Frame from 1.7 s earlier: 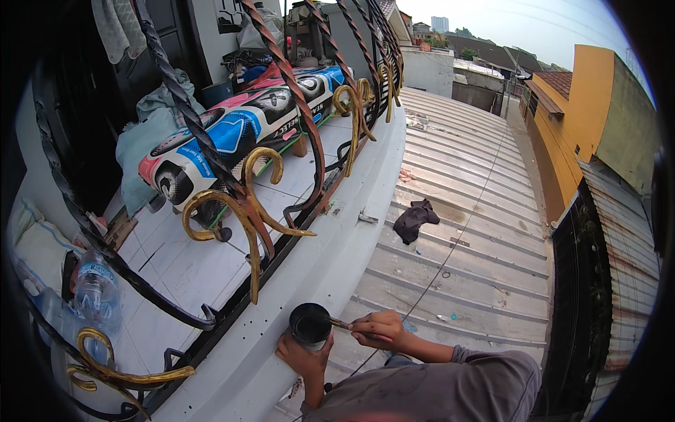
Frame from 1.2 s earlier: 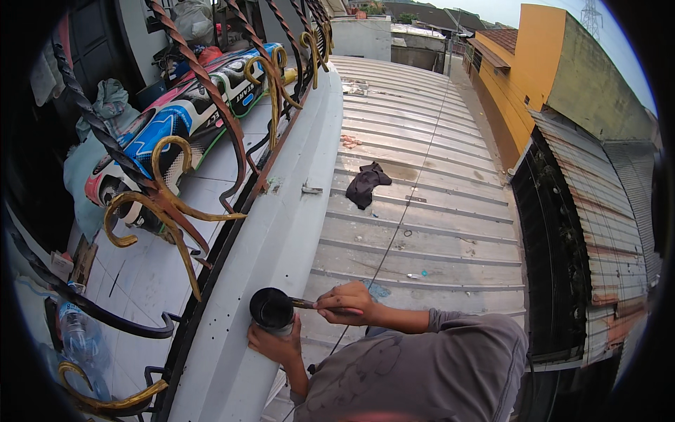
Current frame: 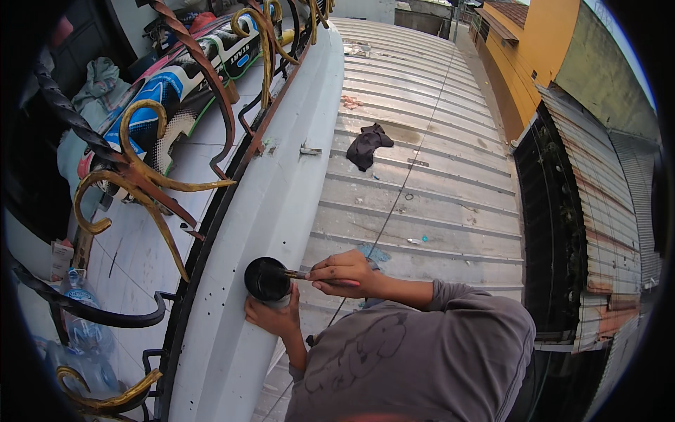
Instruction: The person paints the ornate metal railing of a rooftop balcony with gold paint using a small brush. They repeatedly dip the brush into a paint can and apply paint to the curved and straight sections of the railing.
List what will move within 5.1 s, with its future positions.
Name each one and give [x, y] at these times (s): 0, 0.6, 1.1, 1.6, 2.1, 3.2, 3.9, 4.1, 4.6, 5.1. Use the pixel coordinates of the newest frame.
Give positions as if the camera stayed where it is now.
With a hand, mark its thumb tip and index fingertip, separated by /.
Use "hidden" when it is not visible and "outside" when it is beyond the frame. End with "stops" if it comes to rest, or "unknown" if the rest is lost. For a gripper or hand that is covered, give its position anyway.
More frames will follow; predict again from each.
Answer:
small can of black paint: [268, 282] [279, 274] [281, 270] [283, 270] stops
paintbrush with yellow band: [304, 275] [307, 263] [306, 261] [311, 259] [323, 239] hidden hidden hidden hidden hidden
left hand: [296, 285]/[255, 290] [303, 280]/[262, 284] [295, 280]/[267, 275] stops
right hand: [316, 285]/[312, 277] [323, 271]/[319, 265] [321, 265]/[316, 258] [327, 261]/[320, 255] [337, 231]/[330, 232] unknown

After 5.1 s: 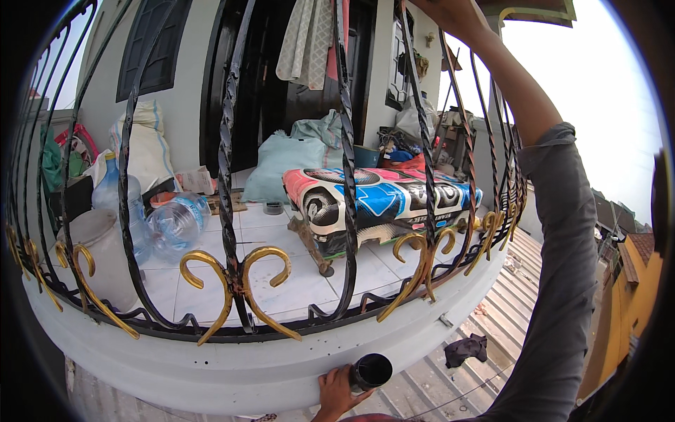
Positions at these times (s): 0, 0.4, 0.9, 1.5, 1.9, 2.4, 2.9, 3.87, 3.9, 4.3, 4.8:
paintbrush with yellow band: hidden hidden hidden hidden hidden hidden [432, 11] [441, 30] [440, 30] [416, 16] [415, 34]
right hand: outside outside outside outside outside [413, 6]/[414, 4] [427, 17]/[426, 9] [411, 4]/[421, 9] [409, 4]/[419, 7] [407, 3]/[419, 9] [413, 18]/[421, 24]

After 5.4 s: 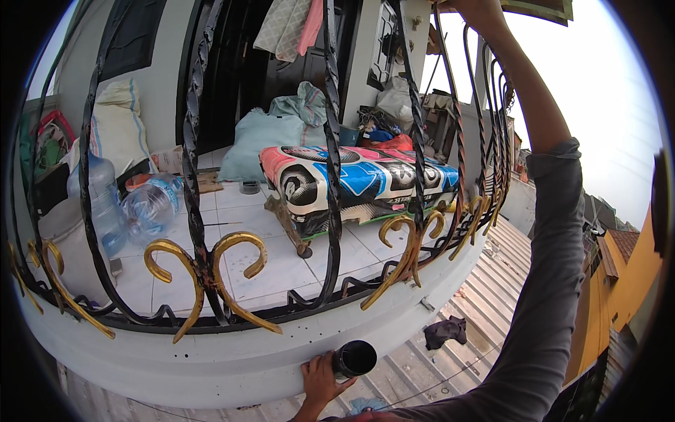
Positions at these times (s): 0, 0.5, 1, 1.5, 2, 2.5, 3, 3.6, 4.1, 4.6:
small can of black paint: [354, 360] [353, 361] [352, 359] [343, 364] [342, 364] [340, 364] [344, 363] [335, 363] [323, 370] [318, 374]
paintbrush with yellow band: [443, 5] [434, 39] [498, 102] [484, 346] [378, 361] [358, 357] [388, 358] [372, 360] [364, 362] [356, 366]
left hand: [357, 378]/[331, 355] [354, 379]/[331, 356] [356, 377]/[330, 354] [349, 382]/[325, 354] [352, 379]/[326, 352] [348, 381]/[327, 352] [351, 380]/[325, 355] [347, 377]/[320, 358] [340, 384]/[319, 362] [337, 386]/[317, 359]
right hand: outside [448, 30]/[442, 32] [526, 101]/[518, 103] [504, 348]/[497, 348] [376, 365]/[380, 359] [356, 362]/[362, 359] [395, 354]/[396, 355] [381, 359]/[381, 357] [375, 358]/[375, 360] [369, 362]/[370, 359]

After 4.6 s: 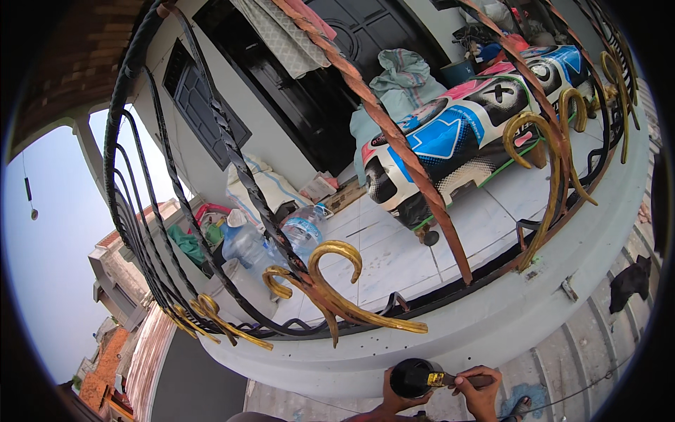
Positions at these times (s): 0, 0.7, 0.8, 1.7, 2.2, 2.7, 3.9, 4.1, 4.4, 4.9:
small can of black paint: [412, 380] [415, 377] [416, 375] [435, 369] [443, 366] [447, 368] stops
paintbrush with yellow band: [443, 380] [451, 378] [451, 378] [619, 279] hidden hidden hidden hidden hidden hidden
left hand: [431, 394]/[415, 364] [435, 391]/[421, 366] [433, 391]/[421, 366] [443, 387]/[425, 361] [448, 386]/[427, 359] stops

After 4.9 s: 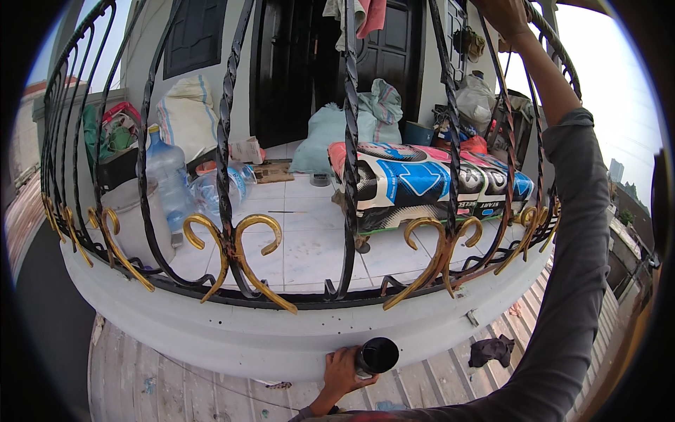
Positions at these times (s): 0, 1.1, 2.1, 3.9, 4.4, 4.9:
small can of black paint: [377, 358] [377, 359] [384, 357] [386, 340] [386, 340] [383, 355]
left hand: [377, 376]/[357, 350] [378, 376]/[360, 351] [383, 376]/[362, 352] [388, 364]/[368, 335] [386, 366]/[368, 334] [382, 376]/[363, 349]

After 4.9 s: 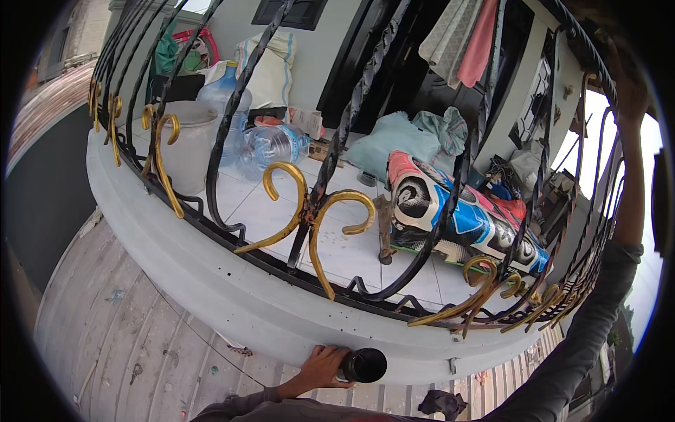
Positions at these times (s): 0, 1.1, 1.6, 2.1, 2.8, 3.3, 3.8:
small can of black paint: [363, 366] [350, 366] stops
paintbrush with yellow band: hidden hidden [601, 108] hidden hidden [645, 135] [637, 136]
left hand: [353, 385]/[347, 353] [344, 377]/[340, 348] [337, 376]/[337, 345] [343, 384]/[333, 351] stops
right hand: [602, 53]/[604, 58] [629, 87]/[628, 90] [617, 99]/[616, 102] [625, 93]/[623, 96] [625, 98]/[624, 97] [636, 107]/[635, 103] [624, 108]/[626, 105]

